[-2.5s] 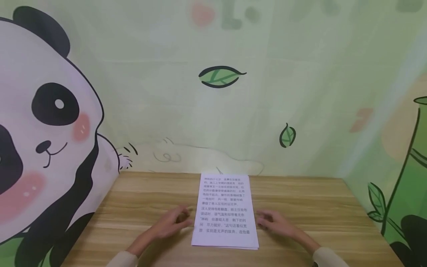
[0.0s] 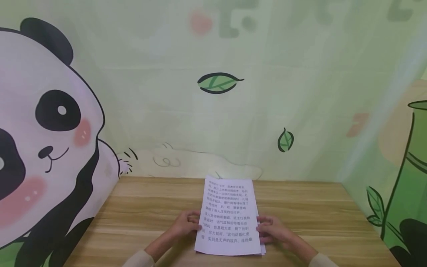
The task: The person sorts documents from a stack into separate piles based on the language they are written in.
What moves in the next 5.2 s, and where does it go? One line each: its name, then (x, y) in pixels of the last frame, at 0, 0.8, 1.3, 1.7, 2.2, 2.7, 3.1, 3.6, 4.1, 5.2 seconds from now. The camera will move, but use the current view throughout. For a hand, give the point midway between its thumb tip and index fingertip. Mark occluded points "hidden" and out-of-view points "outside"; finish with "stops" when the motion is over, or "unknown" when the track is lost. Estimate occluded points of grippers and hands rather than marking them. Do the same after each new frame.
white sheet with Chinese text: (228, 214) (228, 211) (221, 211) (212, 210) (195, 216) (179, 216) (169, 217) (162, 225) (163, 225) (159, 219)
left hand: (200, 214) (199, 215) (192, 215) (183, 215) (167, 221) (151, 221) (142, 220) (137, 224) (133, 226) (129, 219)
right hand: (251, 217) (253, 216) (248, 217) (239, 216) (223, 217) (208, 216) (198, 215) (191, 221) (190, 224) (193, 215)

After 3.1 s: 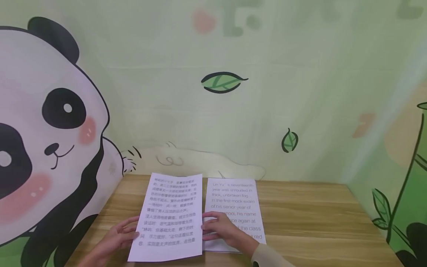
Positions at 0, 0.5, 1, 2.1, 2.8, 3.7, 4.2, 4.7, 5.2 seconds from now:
white sheet with Chinese text: (171, 215) (165, 223) (165, 223) (162, 217) stops
left hand: (145, 218) (140, 222) (136, 223) (132, 217) (160, 211) (186, 213) (194, 217) (199, 215) (201, 218)
right hand: (200, 215) (193, 220) (192, 222) (196, 214) (241, 214) (261, 219) (258, 220) stops

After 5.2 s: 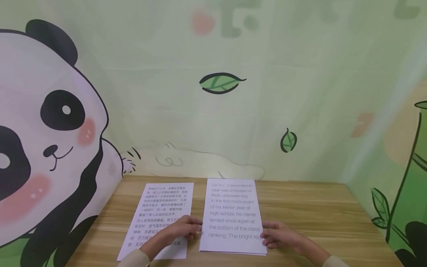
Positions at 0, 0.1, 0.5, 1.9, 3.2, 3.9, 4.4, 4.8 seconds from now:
white sheet with English text: (232, 214) (232, 215) (232, 214) (233, 210) (263, 213) (291, 210) (309, 211) (309, 217)
left hand: (201, 218) (201, 218) (201, 217) (203, 216) (234, 219) (259, 214) (276, 214) (278, 217)
right hand: (257, 221) (257, 221) (257, 220) (255, 210) (284, 214) (310, 211) (327, 212) (328, 215)

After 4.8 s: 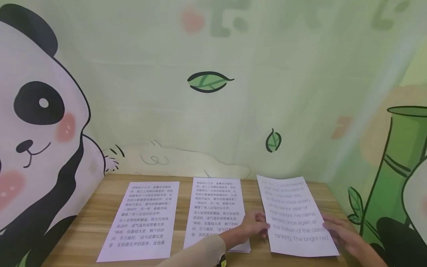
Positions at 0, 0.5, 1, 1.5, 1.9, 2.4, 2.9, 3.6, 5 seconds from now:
left hand: (262, 215) (261, 220) (256, 221) (236, 210) (212, 207) (189, 210) (184, 211) (190, 208) (190, 208)

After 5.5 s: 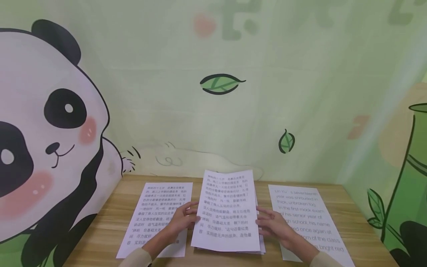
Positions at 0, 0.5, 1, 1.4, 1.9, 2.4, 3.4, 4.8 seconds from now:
white sheet with Chinese text: (227, 210) (209, 207) (183, 209) (165, 213) (161, 217) (159, 217) (162, 214) (162, 214)
left hand: (198, 204) (181, 201) (156, 204) (140, 208) (135, 211) (132, 215) (134, 205) (201, 212)
right hand: (250, 208) (233, 207) (209, 209) (194, 210) (188, 212) (188, 213) (203, 206) (262, 215)

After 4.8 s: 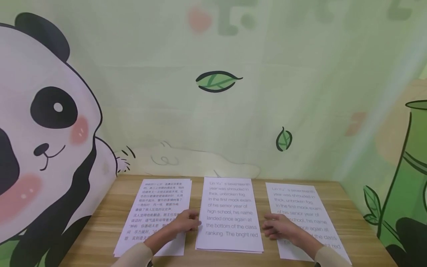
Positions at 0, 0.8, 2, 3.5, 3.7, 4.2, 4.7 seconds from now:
white sheet with English text: (228, 212) (229, 212) (232, 210) (292, 209) (299, 212) (303, 219) (304, 218)
left hand: (199, 211) (200, 209) (204, 207) (263, 212) (270, 213) (269, 212) (268, 215)
right hand: (259, 213) (254, 215) (253, 210) (311, 210) (319, 214) (322, 216) (325, 221)

